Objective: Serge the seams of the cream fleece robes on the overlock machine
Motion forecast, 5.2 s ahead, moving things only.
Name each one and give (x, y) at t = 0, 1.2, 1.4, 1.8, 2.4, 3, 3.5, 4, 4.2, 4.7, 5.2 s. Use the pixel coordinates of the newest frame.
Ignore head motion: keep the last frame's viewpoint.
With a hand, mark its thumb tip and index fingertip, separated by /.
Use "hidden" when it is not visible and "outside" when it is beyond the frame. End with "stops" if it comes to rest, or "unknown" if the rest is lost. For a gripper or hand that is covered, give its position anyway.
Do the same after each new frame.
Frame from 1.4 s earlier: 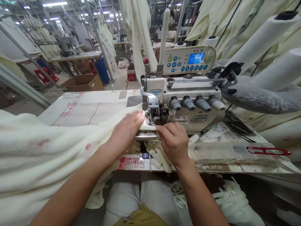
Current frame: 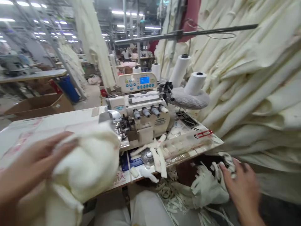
cream fleece robe: hidden outside outside hidden hidden outside (14, 168) (8, 169) outside (0, 178) (30, 162)
right hand: (222, 164)/(226, 159) outside outside outside (138, 173)/(137, 171) (126, 136)/(128, 139) (128, 134)/(129, 138) (134, 138)/(134, 133) (127, 146)/(131, 154) (125, 154)/(127, 151) (130, 151)/(122, 139)

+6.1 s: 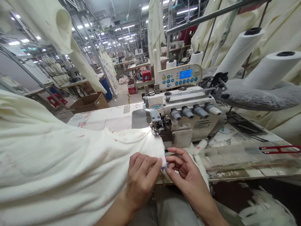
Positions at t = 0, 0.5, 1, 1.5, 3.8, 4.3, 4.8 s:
cream fleece robe: (68, 163) (69, 158) (79, 153) (48, 162) hidden hidden hidden
cream fleece robe: hidden hidden hidden hidden (36, 195) (57, 195) (54, 203)
left hand: (159, 165)/(164, 161) (147, 131)/(146, 129) (144, 120)/(144, 120) (137, 111)/(133, 111) outside outside outside
right hand: (167, 163)/(169, 149) (171, 163)/(166, 161) (164, 141)/(161, 141) (162, 160)/(159, 158) outside (89, 211)/(89, 209) (97, 223)/(97, 203)

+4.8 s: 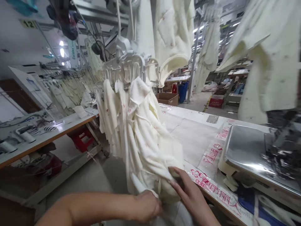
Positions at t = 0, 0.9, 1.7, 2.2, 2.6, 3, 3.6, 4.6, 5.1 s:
cream fleece robe: (150, 144) (205, 154) (176, 138) (185, 137) (186, 136) (182, 138) (190, 136) (194, 137) (182, 138)
left hand: (164, 209)/(159, 206) (199, 80)/(194, 83) (274, 172)/(271, 175) (267, 164)/(268, 170) (263, 162)/(269, 169) (265, 162)/(272, 168) (266, 163)/(271, 167) (279, 169)/(285, 169) (287, 201)/(298, 209)

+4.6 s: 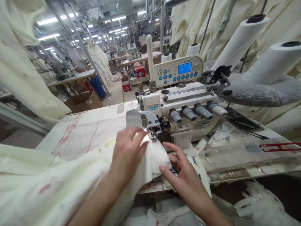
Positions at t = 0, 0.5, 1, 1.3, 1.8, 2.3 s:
cream fleece robe: (66, 182) (33, 218) (29, 216) (41, 200) (61, 190) (28, 200)
left hand: (147, 144)/(150, 140) (156, 174)/(161, 174) (157, 175)/(161, 175) (142, 136)/(141, 131) (138, 120)/(137, 114) (124, 117)/(120, 113)
right hand: (161, 161)/(162, 145) (165, 172)/(163, 151) (171, 175)/(162, 167) (172, 170)/(167, 171) (163, 145)/(161, 146) (158, 167)/(154, 166)

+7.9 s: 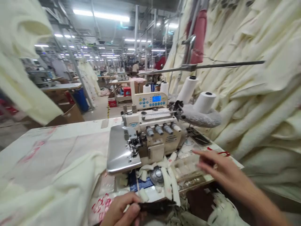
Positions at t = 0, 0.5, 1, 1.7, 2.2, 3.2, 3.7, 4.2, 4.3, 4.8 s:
dark metal tweezers: hidden (159, 190) (146, 161) (149, 155) (154, 147) hidden hidden hidden hidden (235, 140)
white sewing thread: hidden hidden hidden hidden (131, 149) (132, 163) (137, 160) hidden hidden hidden
right hand: (191, 161)/(187, 151) (145, 185)/(139, 181) (139, 153)/(134, 150) (139, 149)/(137, 148) (147, 147)/(148, 143) (179, 119)/(179, 122) (174, 117)/(175, 117) (181, 120)/(183, 120) (193, 125)/(193, 127) (215, 136)/(207, 138)

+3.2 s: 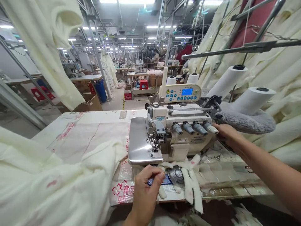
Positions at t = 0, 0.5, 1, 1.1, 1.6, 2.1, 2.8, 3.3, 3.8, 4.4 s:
dark metal tweezers: hidden hidden hidden hidden outside (277, 159) (200, 198) (199, 196) (194, 184) (189, 171)
white sewing thread: (156, 160) (161, 158) hidden hidden hidden hidden (167, 153) (165, 159) (172, 162) (168, 156)
left hand: (162, 171)/(166, 178) (163, 173)/(167, 177) (164, 172)/(158, 169) (164, 173)/(156, 167) (167, 182)/(162, 177) (157, 170)/(170, 180) (164, 179)/(174, 172) (166, 185)/(171, 186) (184, 217)/(169, 203) (172, 179)/(175, 166)
right hand: (210, 120)/(210, 123) (204, 117)/(204, 117) (214, 121)/(215, 122) (231, 129)/(230, 132) (278, 150)/(257, 149) (258, 157)/(260, 155) (174, 189)/(181, 206) (174, 180)/(166, 180) unknown

